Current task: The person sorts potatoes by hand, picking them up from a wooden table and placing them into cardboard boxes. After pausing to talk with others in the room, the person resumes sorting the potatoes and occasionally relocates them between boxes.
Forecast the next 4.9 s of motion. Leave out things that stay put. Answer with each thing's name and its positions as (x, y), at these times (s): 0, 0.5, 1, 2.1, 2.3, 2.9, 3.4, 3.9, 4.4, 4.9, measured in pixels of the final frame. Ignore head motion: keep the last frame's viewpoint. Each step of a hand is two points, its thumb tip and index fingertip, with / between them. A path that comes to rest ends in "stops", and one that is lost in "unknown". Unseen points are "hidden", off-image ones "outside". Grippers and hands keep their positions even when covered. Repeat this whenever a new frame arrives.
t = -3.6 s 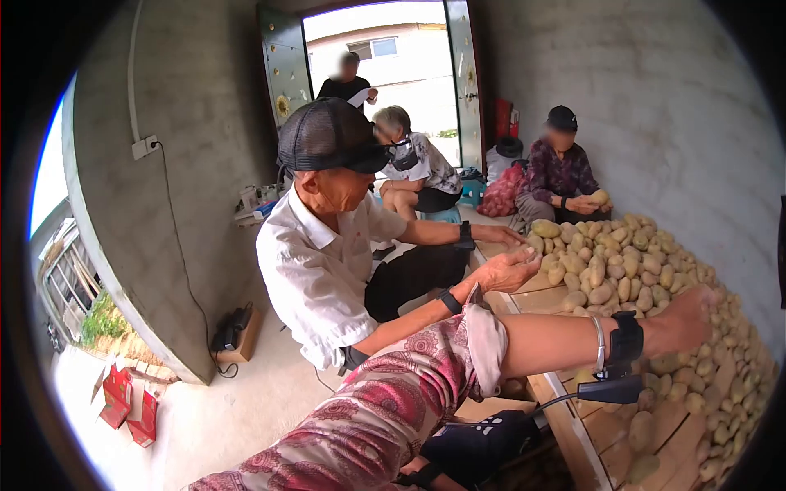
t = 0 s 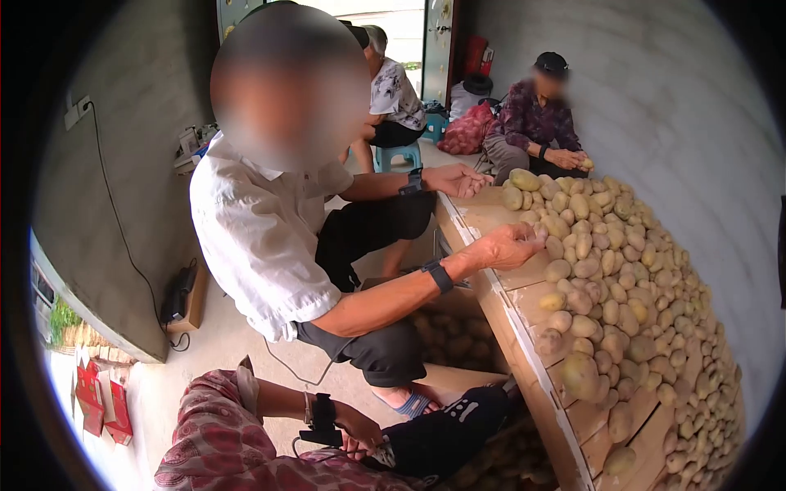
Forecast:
greenish-yellow potato: (619, 460) (619, 460) (619, 460) (619, 460) (619, 460) (629, 468) (627, 455) (605, 480) outside hidden

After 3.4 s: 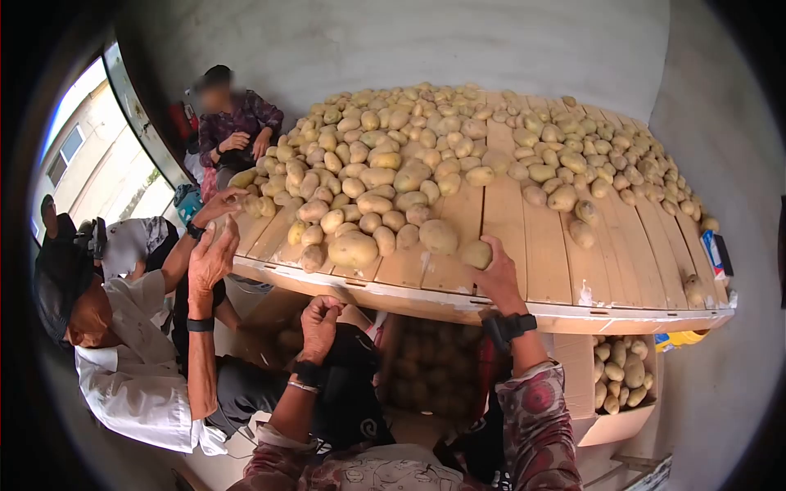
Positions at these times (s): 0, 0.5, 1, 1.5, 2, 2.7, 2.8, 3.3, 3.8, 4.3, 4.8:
greenish-yellow potato: (475, 254) (480, 291) (489, 304) hidden hidden hidden hidden hidden hidden hidden hidden
left hand: (335, 306)/(338, 305) (320, 292)/(329, 296) (298, 296)/(307, 300) (306, 301)/(311, 303) (312, 301)/(315, 301) (314, 306)/(321, 305) stops
right hand: (470, 265)/(487, 238) (485, 272)/(482, 269) (480, 308)/(481, 291) (426, 392)/(428, 380) (414, 376)/(415, 361) (423, 378)/(423, 364) (424, 378)/(422, 363) (421, 381)/(418, 367) (409, 386)/(400, 373) (406, 386)/(401, 374) (414, 388)/(416, 382)

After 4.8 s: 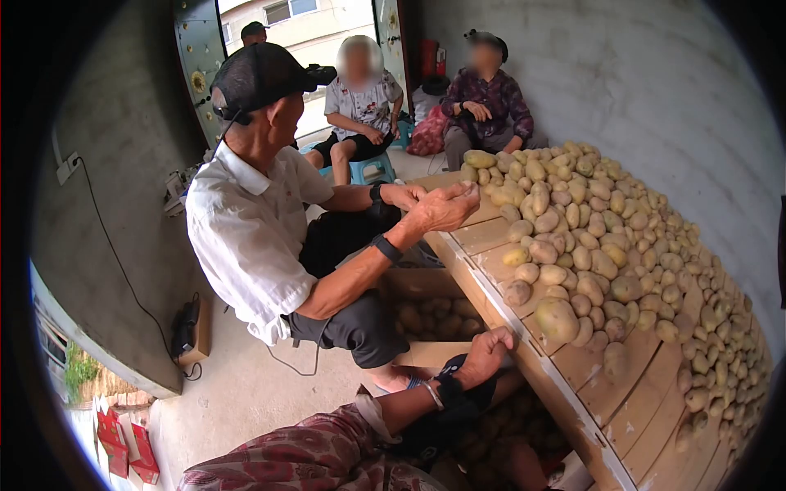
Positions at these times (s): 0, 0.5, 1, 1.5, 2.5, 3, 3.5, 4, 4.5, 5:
large tan potato: (617, 362) (617, 362) (617, 362) (617, 362) (617, 362) (617, 362) (617, 362) (617, 362) (615, 361) (620, 393)
right hand: (497, 455)/(501, 450) (500, 456)/(502, 448) (498, 459)/(502, 449) (497, 458)/(501, 449) (495, 462)/(497, 449) (493, 460)/(497, 450) (567, 411)/(580, 401) (600, 378)/(619, 362) (610, 378)/(635, 355) (618, 404)/(638, 391)

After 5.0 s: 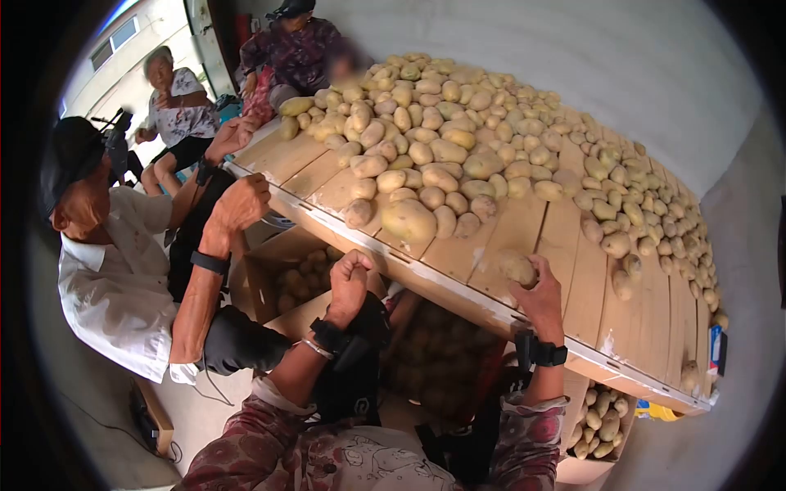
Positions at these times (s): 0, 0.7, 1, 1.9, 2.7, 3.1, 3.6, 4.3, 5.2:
large tan potato: (517, 268) (527, 280) (541, 290) hidden hidden hidden hidden hidden hidden
oblong tan potato: (445, 221) (445, 221) (445, 221) (445, 221) (445, 221) (445, 221) (445, 221) (465, 237) (498, 287)
left hand: (359, 267)/(370, 269) (357, 257)/(365, 258) (349, 249)/(358, 248) (354, 247)/(364, 248) (370, 271)/(377, 267) (378, 277)/(381, 237) (424, 236)/(420, 198) (472, 271)/(479, 237) (480, 273)/(490, 243)
right hand: (518, 280)/(536, 259) (521, 283)/(541, 260) (529, 290)/(546, 278) (446, 351)/(448, 343) (437, 198)/(443, 185) (420, 203)/(444, 192) (465, 224)/(482, 219) (479, 263)/(500, 254) (514, 272)/(531, 257)

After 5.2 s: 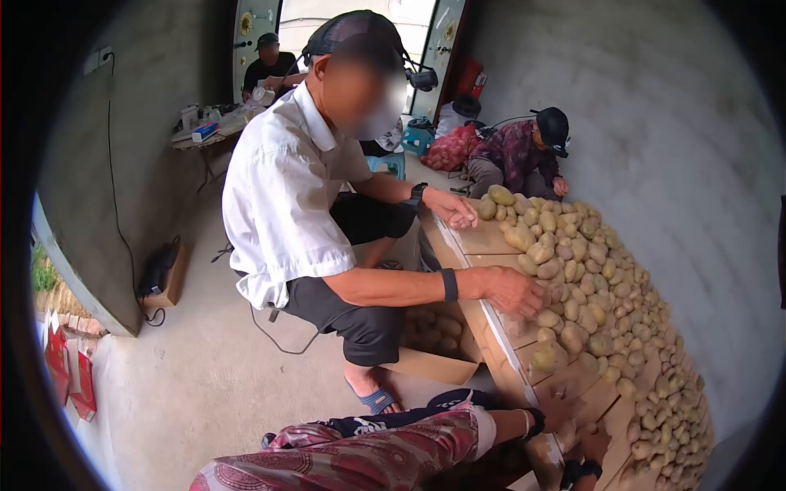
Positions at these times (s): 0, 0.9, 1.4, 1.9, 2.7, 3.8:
small brownish potato: hidden hidden (577, 472) (584, 487) hidden hidden
oblong tan potato: (566, 435) (562, 433) (562, 433) (562, 433) (562, 433) (566, 473)
left hand: (562, 420)/(581, 404) (517, 412)/(528, 409) (490, 397)/(493, 399) (485, 381)/(487, 385) (489, 375)/(494, 379) (485, 373)/(490, 379)
right hand: (581, 431)/(594, 427) (576, 456)/(586, 455) (591, 477)/(592, 470) (585, 478)/(591, 476) (532, 470)/(534, 471) (583, 470)/(574, 465)

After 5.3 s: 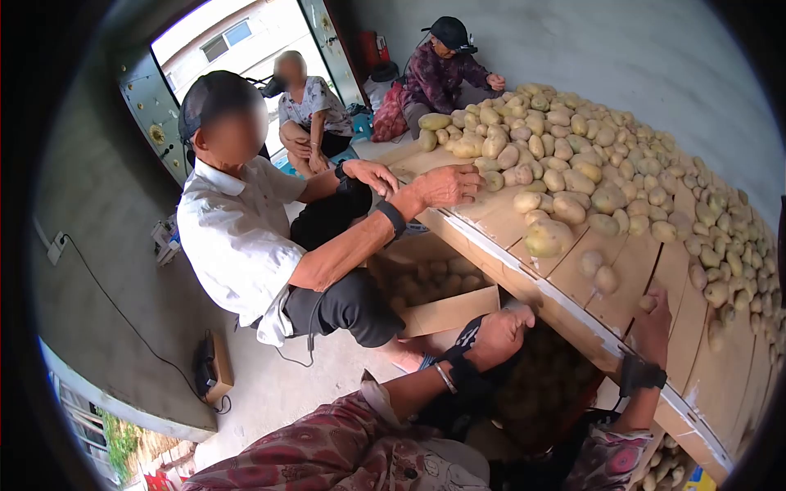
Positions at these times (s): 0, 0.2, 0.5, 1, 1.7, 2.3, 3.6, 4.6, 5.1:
small round potato: (647, 303) (672, 325) (668, 344) (523, 350) hidden hidden hidden hidden hidden
small tan potato: (605, 279) (605, 279) (605, 279) (605, 279) (605, 279) (605, 279) (583, 258) (644, 303) (650, 300)
small pale potato: (592, 263) (592, 263) (592, 263) (592, 263) (592, 263) (592, 263) (578, 242) (659, 290) (674, 302)
left hand: (518, 321)/(525, 321) (526, 328)/(534, 329) (538, 350)/(548, 349) (531, 336)/(537, 339) (527, 301)/(544, 291) (501, 284)/(510, 283) (496, 297)/(501, 291) (493, 300)/(497, 294) (497, 303)/(499, 298)
right hand: (641, 315)/(650, 294) (677, 309)/(676, 304) (689, 324)/(678, 328) (716, 351)/(703, 337) (718, 343)/(706, 332) (594, 273)/(602, 242) (574, 274)/(588, 255) (658, 292)/(660, 277) (692, 297)/(673, 283)

